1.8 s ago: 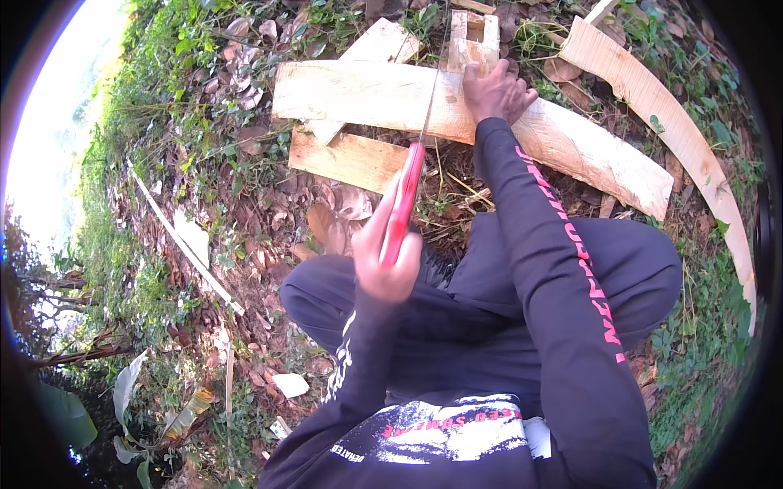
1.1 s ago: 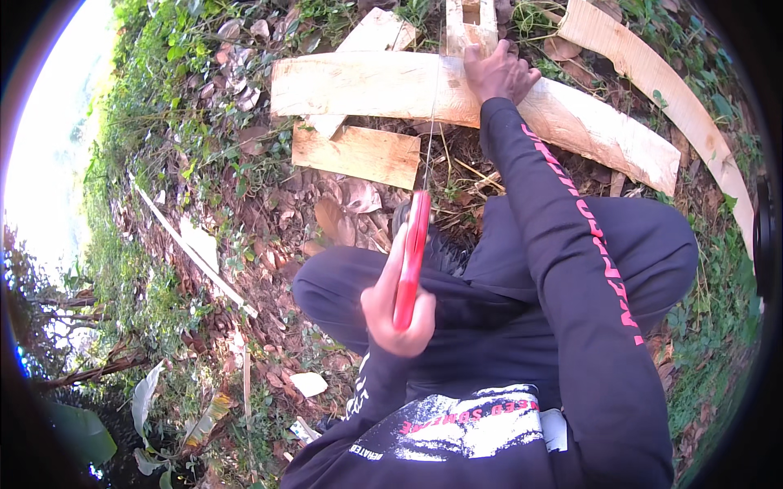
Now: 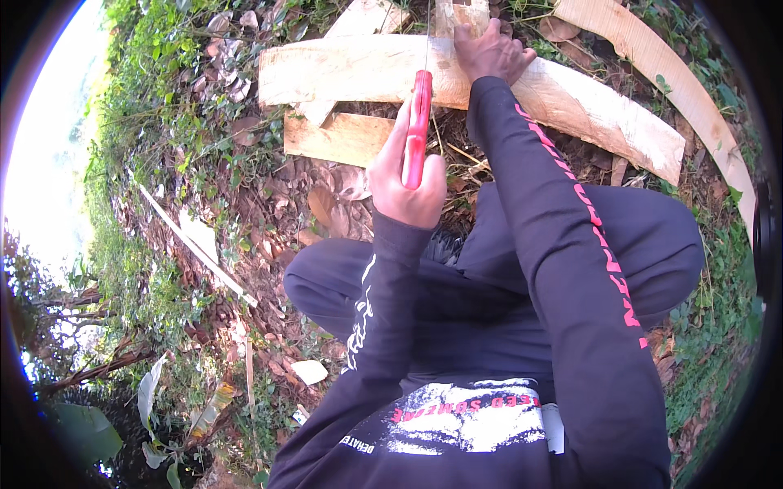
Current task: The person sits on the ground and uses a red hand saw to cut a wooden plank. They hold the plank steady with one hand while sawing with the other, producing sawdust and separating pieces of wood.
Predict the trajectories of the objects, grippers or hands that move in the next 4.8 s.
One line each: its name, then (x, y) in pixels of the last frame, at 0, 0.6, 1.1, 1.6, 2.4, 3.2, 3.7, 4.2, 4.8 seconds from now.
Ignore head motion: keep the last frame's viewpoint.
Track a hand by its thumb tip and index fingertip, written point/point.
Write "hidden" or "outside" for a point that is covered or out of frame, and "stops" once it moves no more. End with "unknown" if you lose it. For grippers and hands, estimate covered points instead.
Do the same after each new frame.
red-handled hand saw: (425, 73) (409, 167) (409, 192) (422, 139) (414, 186) (418, 184) (415, 161) (432, 91) (403, 179)
long wide wooden plank: (470, 73) (474, 80) (478, 82) (489, 80) (481, 84) (483, 83) (486, 78) (485, 76) (478, 75)
left hand: (418, 169)/(406, 111) (391, 262)/(384, 204) (401, 281)/(386, 227) (410, 229)/(399, 179) (405, 283)/(396, 217) (402, 294)/(394, 218) (406, 247)/(388, 193) (429, 188)/(415, 132) (399, 293)/(376, 226)
right hand: (468, 29)/(494, 28) (470, 29)/(494, 33) (475, 33)/(498, 36) (483, 29)/(506, 32) (471, 36)/(491, 40) (479, 30)/(510, 29) (481, 26)/(513, 24) (484, 25)/(513, 23) (478, 26)/(503, 30)

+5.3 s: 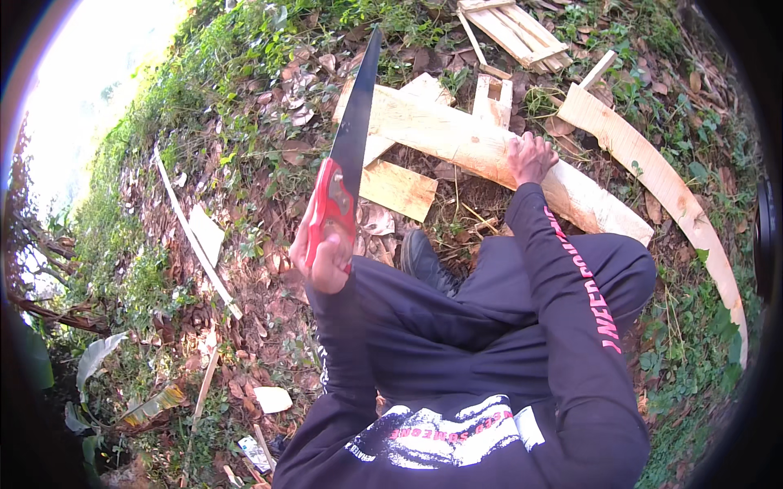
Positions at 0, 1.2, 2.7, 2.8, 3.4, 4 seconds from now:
red-handled hand saw: (344, 165) (378, 176) (434, 149) (442, 151) (445, 164) (456, 141)
long wide wooden plank: (492, 150) (468, 161) (474, 153) stops
left hand: (332, 236)/(319, 193) (370, 237)/(364, 199) (420, 212)/(415, 177) (428, 212)/(423, 178) (435, 219)/(430, 185) (448, 201)/(442, 167)
right hand: (514, 139)/(525, 137) (503, 149)/(513, 150) (485, 138)/(506, 127) stops

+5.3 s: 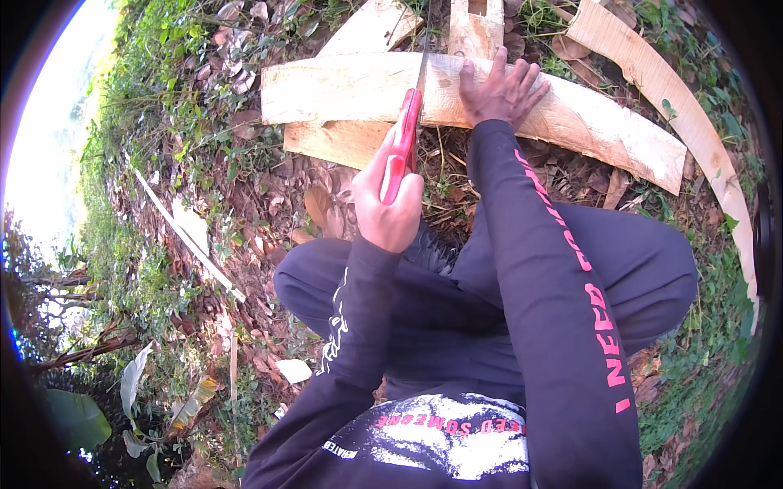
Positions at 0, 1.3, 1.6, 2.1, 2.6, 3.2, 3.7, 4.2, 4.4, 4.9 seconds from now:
red-handled hand saw: (416, 92) (432, 82) (424, 125) (431, 83) (410, 104) (342, 213) (362, 187) (386, 115) (401, 111) (379, 204)
long wide wooden plank: (472, 93) (479, 86) (492, 93) (490, 90) (470, 87) (452, 97) (461, 88) (470, 86) (482, 85) (479, 86)
left hand: (404, 179)/(400, 146) (424, 189)/(413, 139) (412, 212)/(405, 160) (414, 193)/(408, 142) (415, 214)/(400, 157) (349, 305)/(334, 244) (356, 269)/(345, 207) (373, 210)/(369, 152) (379, 218)/(375, 159) (360, 294)/(353, 239)

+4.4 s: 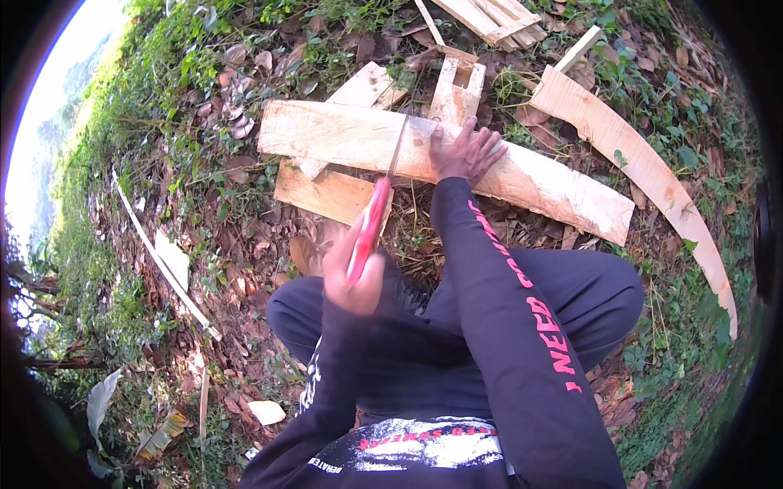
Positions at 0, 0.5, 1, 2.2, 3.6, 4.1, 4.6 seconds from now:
red-handled hand saw: (385, 178) (366, 249) (369, 237) (372, 205) (222, 292) (261, 270) (255, 278)
long wide wooden plank: (445, 153) (443, 153) (443, 150) (438, 152) (409, 184) stops
left hand: (368, 259)/(364, 214) (352, 320)/(346, 276) (356, 286)/(353, 250) (358, 278)/(357, 226) (255, 349)/(234, 315) (280, 319)/(270, 289) (278, 330)/(263, 293)
right hand: (438, 131)/(477, 120) (437, 130)/(475, 118) (438, 128)/(477, 110) (432, 130)/(474, 113) (435, 211)/(451, 170) (454, 226)/(459, 186) (456, 221)/(455, 189)

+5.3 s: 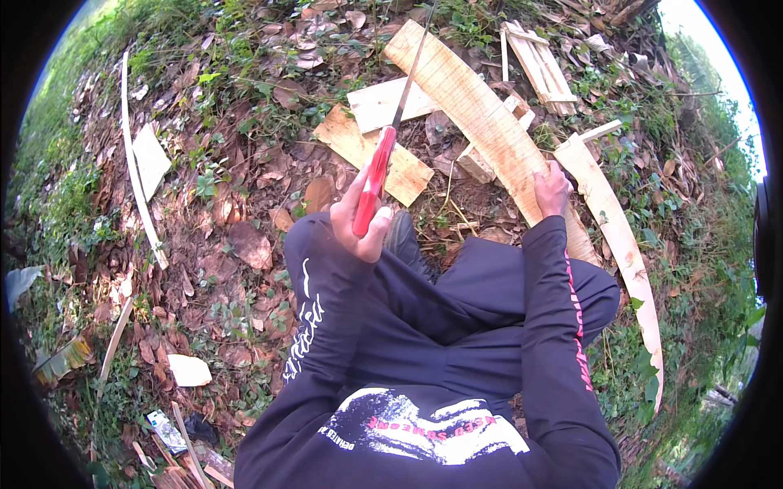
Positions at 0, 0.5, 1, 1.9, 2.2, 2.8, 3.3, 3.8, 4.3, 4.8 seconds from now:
red-handled hand saw: (391, 127) (393, 124) (377, 119) (452, 150) (504, 156) (520, 172) (516, 182) (524, 158) (530, 127) (537, 137)
long wide wooden plank: (507, 144) (522, 147) (543, 136) (492, 164) (498, 159) (510, 158) (509, 159) (504, 157) (511, 157) (518, 154)
left hand: (383, 215)/(368, 164) (382, 209)/(368, 158) (369, 204)/(356, 154) (431, 206)/(427, 174) (487, 211)/(477, 182) (514, 225)/(499, 195) (511, 236)/(497, 208) (523, 197)/(510, 177) (514, 174)/(515, 153) (521, 186)/(525, 159)
right hand: (536, 171)/(546, 162) (550, 161)/(557, 151) (557, 150)/(562, 140) (512, 188)/(523, 177) (532, 160)/(542, 168) (541, 155)/(547, 164) (536, 153)/(541, 158) (534, 140)/(526, 155) (540, 137)/(531, 155) (545, 136)/(536, 153)

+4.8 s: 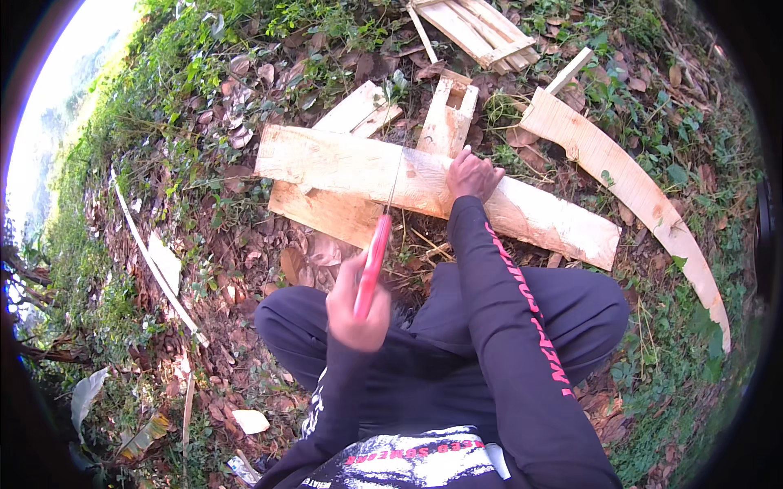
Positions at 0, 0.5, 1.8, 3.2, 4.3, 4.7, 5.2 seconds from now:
red-handled hand saw: (385, 215) (364, 268) (366, 288) (380, 272) (336, 336) (351, 301) (220, 315)
long wide wooden plank: (438, 186) (433, 194) (448, 198) (447, 198) (419, 215) (408, 219) (415, 231)
left hand: (369, 299)/(364, 265) (351, 339)/(349, 304) (352, 367)/(343, 327) (367, 337)/(364, 306) (352, 382)/(331, 359) (362, 341)/(344, 313) (264, 355)/(235, 339)
right hand: (465, 147)/(464, 170) (459, 152)/(460, 174) (467, 157)/(465, 178) (461, 157)/(459, 177) (452, 186)/(464, 203) (442, 190)/(456, 206) (432, 250)/(449, 212)

